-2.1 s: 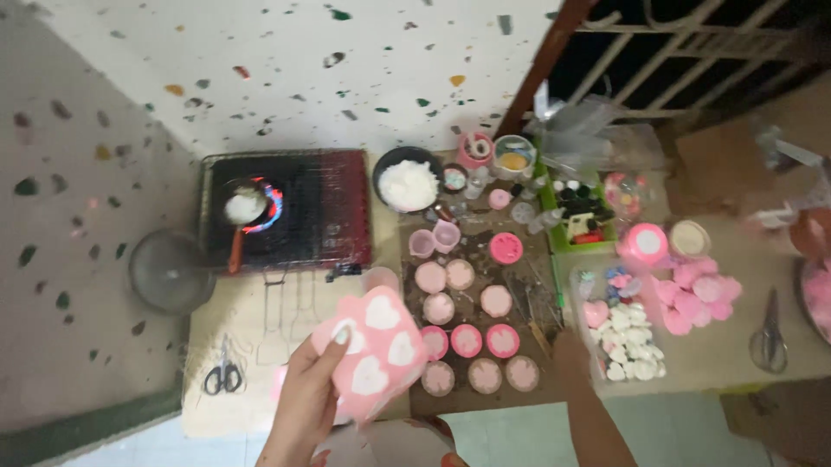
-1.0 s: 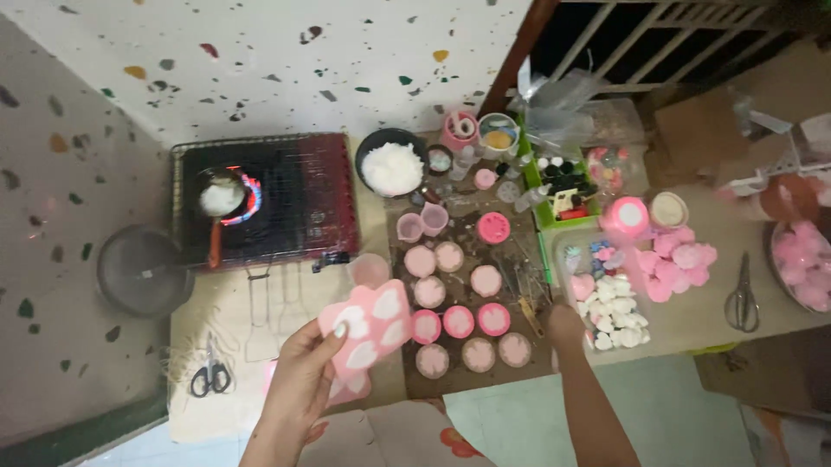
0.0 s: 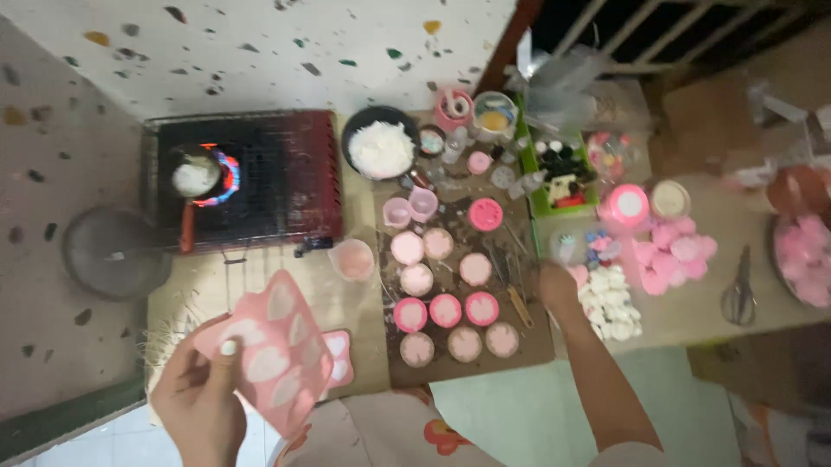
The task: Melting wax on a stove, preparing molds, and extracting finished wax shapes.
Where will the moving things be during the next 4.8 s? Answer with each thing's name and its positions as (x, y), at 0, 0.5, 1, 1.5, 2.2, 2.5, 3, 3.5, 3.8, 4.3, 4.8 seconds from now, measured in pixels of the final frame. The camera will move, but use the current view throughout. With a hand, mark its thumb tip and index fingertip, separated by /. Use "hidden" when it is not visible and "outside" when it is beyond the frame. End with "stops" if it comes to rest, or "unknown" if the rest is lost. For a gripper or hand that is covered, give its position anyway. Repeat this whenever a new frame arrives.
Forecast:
pink silicone heart mold: (270, 353) (267, 349) (235, 378) (182, 402) (136, 381) (116, 385) (104, 381) (98, 383) (105, 383) stops
metal spoon: hidden (543, 317) (541, 303) (517, 283) (164, 159) (153, 161) (161, 168) (200, 163) (179, 154) (204, 152) (181, 156)
white wax heart: (280, 301) (278, 307) (246, 335) (182, 358) (141, 342) (123, 348) (112, 344) stops
white wax heart: (243, 333) (239, 336) (205, 369) (142, 398) (110, 377) (89, 386) (77, 382) (71, 382) (80, 380) stops
white wax heart: (299, 330) (294, 335) (266, 362) (212, 383) (167, 367) (147, 373) (137, 370) (130, 373) (137, 371) stops
white wax heart: (266, 363) (259, 367) (229, 398) (176, 426) (138, 407) (118, 414) (106, 410) (98, 412) (108, 409) stops
left hand: (231, 342)/(220, 322) (228, 343)/(219, 325) (192, 378)/(184, 358) (126, 410)/(121, 388) (91, 392)/(97, 373) (72, 400)/(78, 379) (61, 397)/(70, 375) (54, 394)/(64, 371) (63, 393)/(70, 371) stops
right hand: (535, 271)/(541, 270) (551, 341)/(561, 334) (541, 313)/(547, 313) (522, 276)/(526, 269) (195, 159)/(190, 152) (175, 166)/(165, 157) (180, 178)/(170, 168) (218, 151)/(216, 152) (199, 151)/(196, 148) (226, 142)/(221, 145) (199, 159)/(192, 151)

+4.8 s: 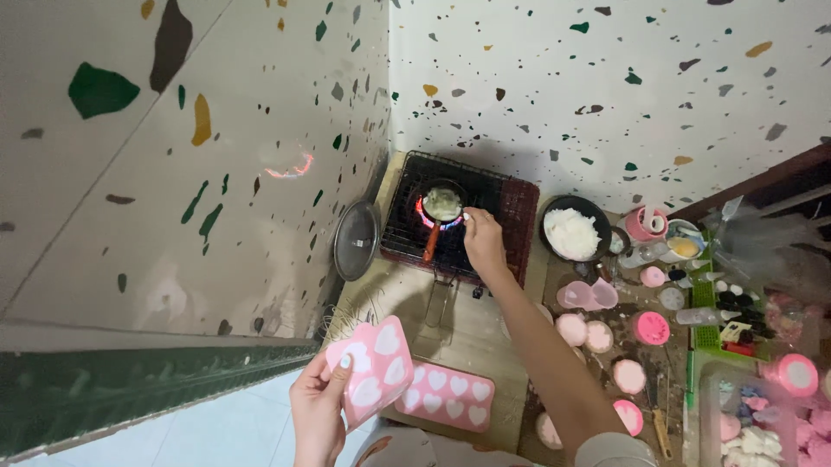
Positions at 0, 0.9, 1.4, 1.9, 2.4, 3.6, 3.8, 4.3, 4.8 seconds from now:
pink silicone heart mold: (371, 368) (377, 366) (377, 367) (377, 367) (372, 370) (378, 365) (382, 361) (385, 362) (418, 365)
metal spoon: (458, 210) (452, 218) (465, 210) (448, 219) (449, 205) (454, 209) (451, 212) (488, 205) (532, 334)
white wax heart: (387, 340) (391, 337) (391, 338) (391, 338) (387, 341) (393, 335) (397, 333) (399, 332) (435, 338)
white wax heart: (356, 357) (361, 353) (361, 355) (361, 354) (357, 357) (365, 350) (367, 348) (368, 347) (400, 348)
white wax heart: (396, 371) (399, 368) (399, 371) (400, 369) (396, 373) (399, 366) (403, 365) (408, 366) (439, 375)
white wax heart: (366, 392) (371, 390) (371, 391) (371, 390) (366, 394) (372, 385) (376, 384) (379, 383) (407, 388)
left hand: (346, 362)/(348, 346) (352, 359)/(354, 342) (352, 359)/(355, 344) (352, 358)/(355, 344) (349, 362)/(351, 345) (355, 355)/(359, 341) (358, 355)/(361, 341) (358, 352)/(361, 338) (389, 350)/(394, 338)
right hand: (471, 218)/(467, 209) (463, 226)/(460, 219) (498, 205)/(488, 209) (456, 226)/(455, 221) (459, 209)/(459, 208) (463, 218)/(461, 211) (460, 225)/(457, 216) (526, 226)/(520, 220) (558, 336)/(559, 333)

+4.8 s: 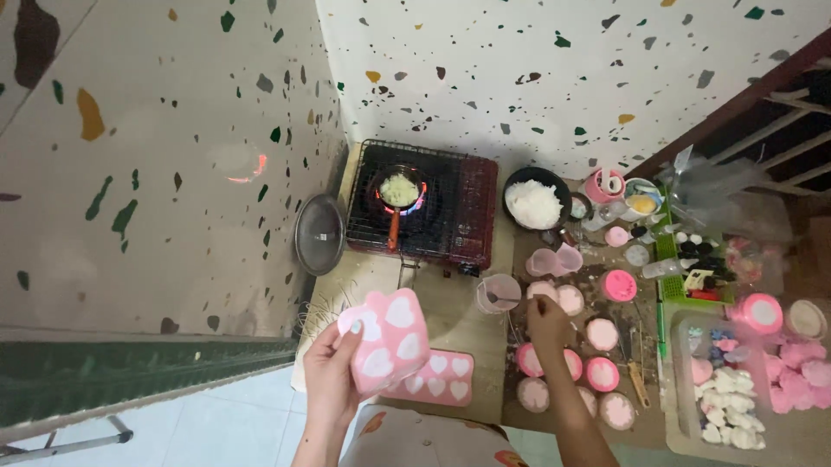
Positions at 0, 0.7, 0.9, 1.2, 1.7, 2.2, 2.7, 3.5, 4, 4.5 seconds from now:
pink silicone heart mold: (386, 340) (453, 368) (470, 375) (491, 382) (510, 389) (515, 405) (498, 399) (719, 432) (787, 461) (800, 462)
white wax heart: (400, 311) (460, 335) (469, 340) (496, 350) (518, 347) (553, 348) (660, 398) outside outside outside
white wax heart: (366, 326) (434, 373) (446, 374) (476, 387) (505, 402) (509, 417) (483, 407) (703, 435) outside outside
left hand: (355, 328)/(360, 317) (429, 348)/(438, 330) (454, 346)/(458, 338) (475, 354)/(478, 353) (501, 367)/(504, 363) (508, 379)/(509, 378) (483, 372)/(486, 362) (703, 397)/(695, 392) (775, 436)/(764, 427) (790, 438)/(782, 431)
right hand: (532, 297)/(533, 294) (490, 341)/(483, 336) (499, 349)/(494, 350) (530, 350)/(525, 355) (546, 375)/(536, 338) (561, 366)/(546, 350) (698, 412)/(672, 395) outside outside outside

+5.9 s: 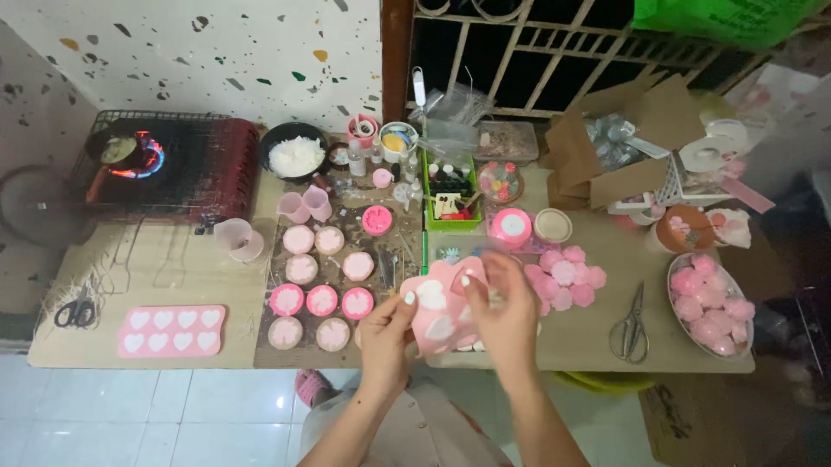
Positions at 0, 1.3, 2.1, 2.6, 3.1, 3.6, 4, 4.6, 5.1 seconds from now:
pink silicone heart mold: (445, 306) (454, 313) (441, 306) (448, 307) (433, 307) (431, 318) (428, 313) (425, 319) (425, 321)
white wax heart: (432, 294) (490, 310) (550, 333) stops
white wax heart: hidden hidden (475, 293) (475, 296) (460, 302) (455, 306) (469, 303) (503, 291) (572, 339)
white wax heart: hidden hidden (434, 319) (436, 317) (428, 325) (424, 330) (425, 329) (416, 322) (427, 331)
left hand: (410, 300)/(423, 292) (428, 294)/(439, 293) (405, 286)/(415, 281) (405, 282)/(426, 279) (417, 297)/(429, 281) (412, 298)/(439, 294) (413, 296)/(437, 294) (406, 291)/(426, 291) (422, 309)/(426, 303)
right hand: (471, 284)/(484, 265) (490, 328)/(503, 286) (546, 337)/(556, 328) (491, 311)/(483, 297) (458, 328)/(466, 285) (452, 334)/(454, 285) (457, 336)/(461, 281) (510, 291)/(494, 279) (581, 334)/(584, 341)

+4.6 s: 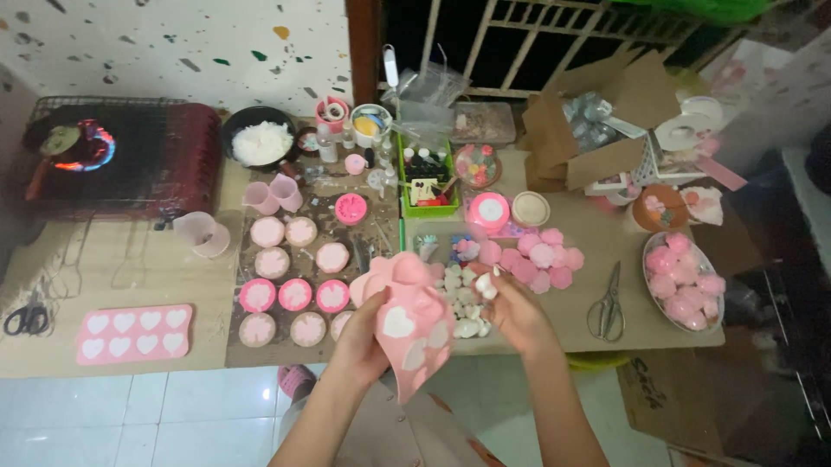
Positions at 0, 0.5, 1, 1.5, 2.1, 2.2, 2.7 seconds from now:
pink silicone heart mold: (406, 318) (406, 319) (421, 302) (425, 289) (426, 297) (418, 294) (393, 283)
white wax heart: (486, 285) (556, 322) (557, 299) stops
white wax heart: (397, 322) (409, 329) (428, 319) (437, 319) (456, 313) (474, 307) (497, 291)
left hand: (384, 291)/(407, 289) (403, 307)/(407, 300) (411, 302)/(411, 298) (416, 299)/(419, 296) (418, 298)/(418, 293) (411, 294)/(412, 288) (378, 285)/(374, 271)
right hand: (493, 283)/(476, 271) (564, 316)/(567, 322) (551, 306)/(555, 302) (421, 330)/(437, 294) (449, 323)/(455, 297) (477, 317)/(471, 293) (515, 287)/(491, 276)

